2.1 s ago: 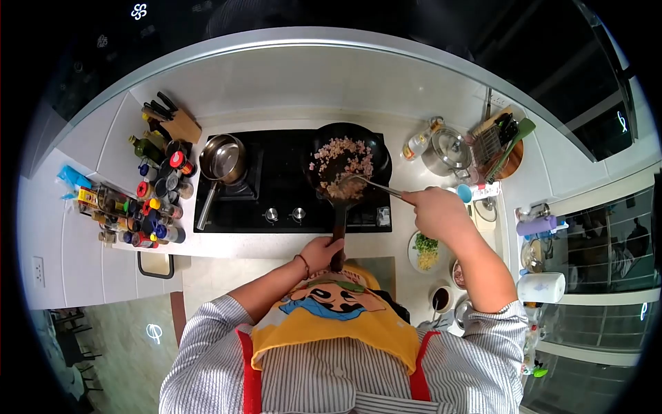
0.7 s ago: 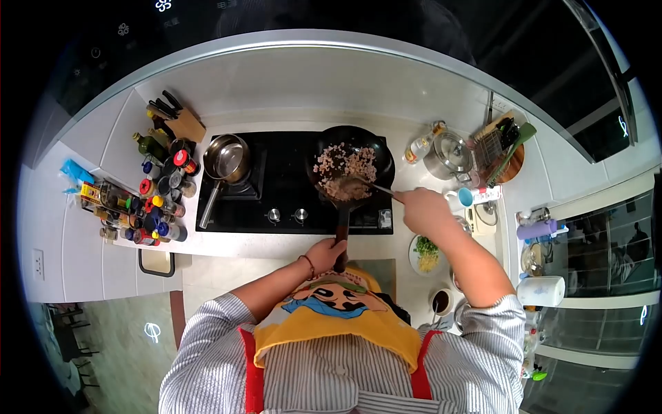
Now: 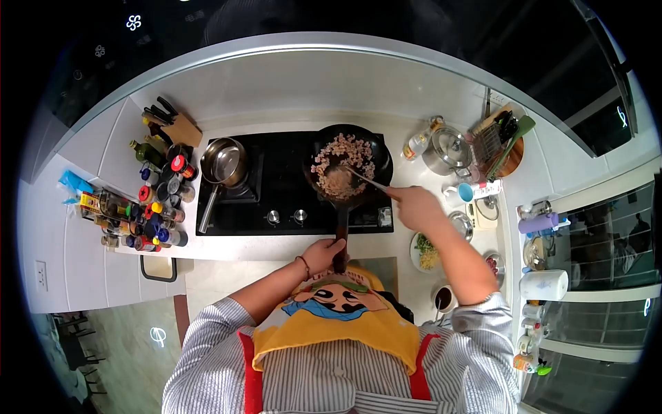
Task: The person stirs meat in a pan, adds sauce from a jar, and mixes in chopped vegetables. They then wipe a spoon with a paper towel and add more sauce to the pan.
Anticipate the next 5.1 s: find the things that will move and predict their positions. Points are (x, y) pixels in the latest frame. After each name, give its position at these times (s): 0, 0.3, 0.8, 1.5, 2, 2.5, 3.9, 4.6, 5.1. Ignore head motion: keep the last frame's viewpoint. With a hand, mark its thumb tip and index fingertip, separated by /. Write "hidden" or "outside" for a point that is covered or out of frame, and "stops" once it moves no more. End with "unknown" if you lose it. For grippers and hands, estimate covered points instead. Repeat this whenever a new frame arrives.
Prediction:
metal ladle with wooden handle: (368, 181) (382, 180) (387, 165) (385, 174) (382, 196) (368, 180) (371, 196) stops
white plate of chopped scallions and garlic: (426, 252) (426, 252) (426, 252) (426, 252) (426, 252) (426, 252) (435, 249) (450, 248) (432, 204)
left hand: (343, 238)/(347, 251) (308, 224)/(299, 214) (317, 220)/(311, 211) (357, 256)/(354, 244) (348, 257)/(348, 248) (351, 259)/(351, 245) (354, 254)/(355, 245) (357, 251)/(359, 245) (342, 225)/(335, 213)
right hand: (403, 203)/(391, 189) (415, 202)/(402, 191) (413, 193)/(403, 178) (413, 198)/(404, 185) (409, 217)/(398, 203) (405, 202)/(393, 185) (430, 269)/(427, 269) (451, 269)/(449, 267) (453, 220)/(449, 222)

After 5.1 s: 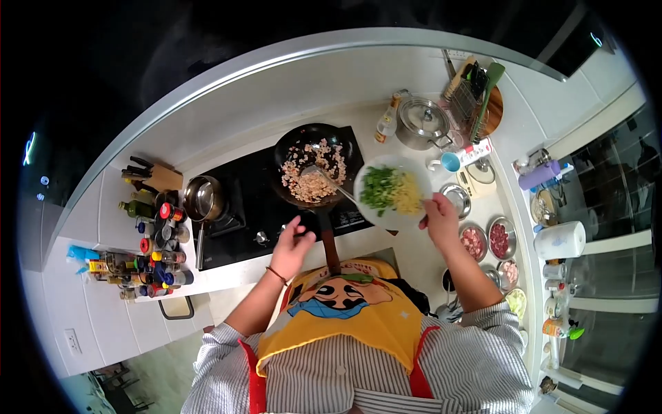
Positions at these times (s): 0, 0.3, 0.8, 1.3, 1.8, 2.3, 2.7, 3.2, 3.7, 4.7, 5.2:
metal ladle with wooden handle: (340, 188) (341, 188) (341, 186) (357, 158) (347, 175) (362, 163) (368, 161) (350, 167) (343, 170) (345, 173) (328, 180)
white plate of chopped scallions and garlic: (393, 193) (315, 206) (268, 209) (254, 189) (263, 177) (256, 180) (248, 180) (256, 176) (257, 175) (244, 162) (239, 166)
left hand: (309, 236)/(305, 224) (274, 213)/(296, 214) (237, 226)/(255, 220) (229, 206)/(246, 201) (238, 193)/(255, 189) (238, 197)/(253, 192) (240, 200)/(244, 190) (243, 195)/(249, 185) (246, 192)/(250, 182) (249, 178)/(247, 170) (248, 180)/(245, 173)
right hand: (426, 202)/(423, 204) (357, 194)/(353, 197) (367, 216)/(373, 208) (399, 197)/(399, 182) (394, 209)/(392, 192) (407, 198)/(405, 182) (406, 202)/(407, 186) (395, 205)/(394, 188) (389, 202)/(387, 185) (392, 209)/(390, 191) (375, 213)/(374, 194)

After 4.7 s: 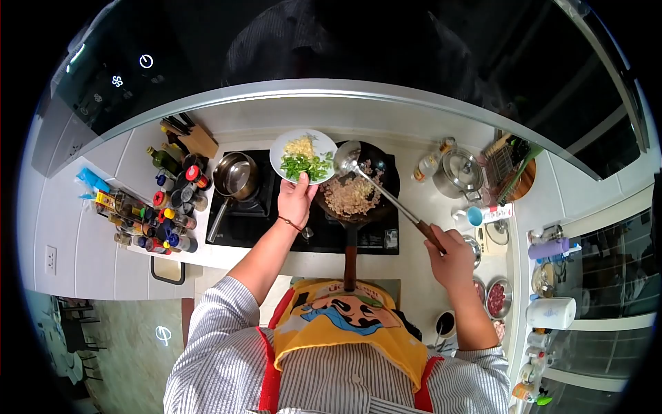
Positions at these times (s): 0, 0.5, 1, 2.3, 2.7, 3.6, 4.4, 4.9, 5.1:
metal ladle with wooden handle: (391, 199) (373, 201) (380, 193) (448, 186) (444, 188) (410, 188) (366, 198) (376, 186) (366, 202)
white plate of chopped scallions and garlic: (304, 156) (299, 159) (302, 158) (388, 221) (448, 274) (431, 279) (422, 281) stops
left hand: (303, 173)/(302, 165) (303, 175)/(300, 167) (305, 175)/(301, 168) (367, 240)/(374, 235) (434, 279)/(435, 279) (409, 294)/(410, 288) (345, 270)/(342, 272) stops
right hand: (430, 244)/(434, 228) (415, 243)/(419, 226) (418, 235)/(421, 220) (473, 216)/(474, 211) (471, 219)/(470, 207) (424, 216)/(422, 202) (391, 222)/(387, 207) (399, 215)/(394, 199) (390, 220)/(388, 206)

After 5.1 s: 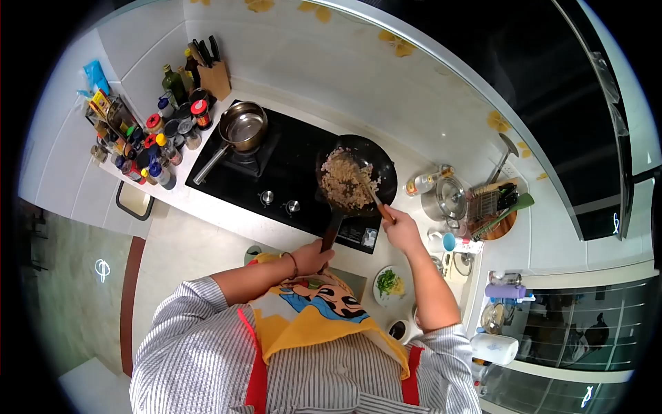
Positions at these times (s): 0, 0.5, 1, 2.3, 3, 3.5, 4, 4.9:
metal ladle with wooden handle: (373, 196) (391, 183) (386, 201) (382, 207) (380, 208) (383, 190) (379, 184) (365, 194)
right hand: (391, 219)/(392, 206) (403, 217)/(402, 202) (418, 230)/(413, 216) (418, 234)/(410, 221) (415, 233)/(410, 219) (402, 219)/(399, 206) (391, 215)/(395, 203) (384, 223)/(386, 206)

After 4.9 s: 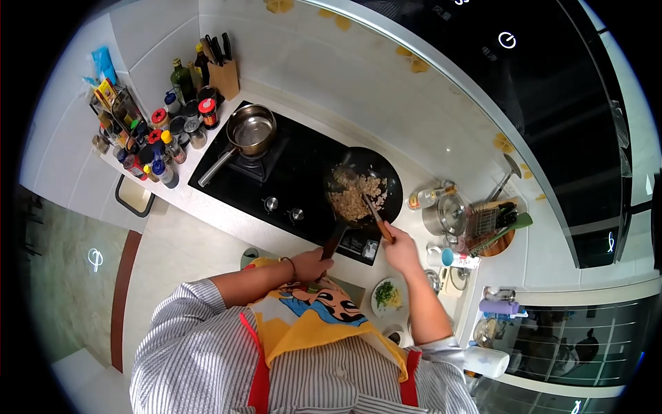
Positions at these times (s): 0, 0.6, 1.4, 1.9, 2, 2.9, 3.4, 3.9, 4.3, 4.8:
metal ladle with wooden handle: (371, 209) (394, 214) (382, 199) (377, 210) (377, 218) (392, 215) (388, 210) (391, 218) (399, 225) (393, 216)
right hand: (388, 239)/(391, 222) (414, 247)/(411, 233) (396, 236)/(398, 222) (399, 237)/(399, 222) (406, 250)/(403, 234) (406, 246)/(403, 231) (407, 244)/(405, 228) (414, 254)/(408, 237) (425, 260)/(417, 244) (411, 246)/(407, 231)

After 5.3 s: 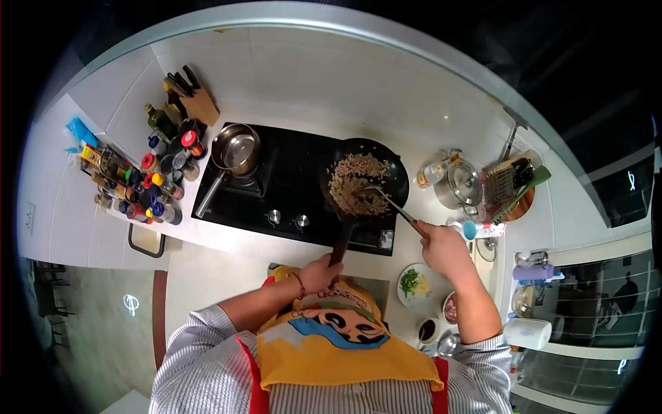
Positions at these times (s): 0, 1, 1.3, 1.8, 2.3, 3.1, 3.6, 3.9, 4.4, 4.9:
metal ladle with wooden handle: (395, 206) (398, 214) (419, 221) (421, 228) (428, 241) (428, 241) (428, 241) (428, 241) (428, 241) hidden
white paper towel sheet: hidden hidden hidden hidden hidden hidden hidden hidden (540, 355) (526, 365)
left hand: (342, 265)/(338, 267) (356, 268)/(353, 269) (357, 267)/(355, 268) (364, 276)/(361, 270) (365, 289)/(367, 298) (342, 312)/(335, 302) (471, 361)/(477, 351) (530, 353)/(540, 349) (536, 344)/(551, 342) (533, 342)/(549, 341)
right hand: (431, 246)/(421, 230) (421, 252)/(419, 235) (443, 253)/(445, 246) (436, 259)/(441, 251) (351, 406)/(341, 394) outside outside (536, 363)/(547, 359) (531, 358)/(538, 357) (521, 361)/(522, 362)

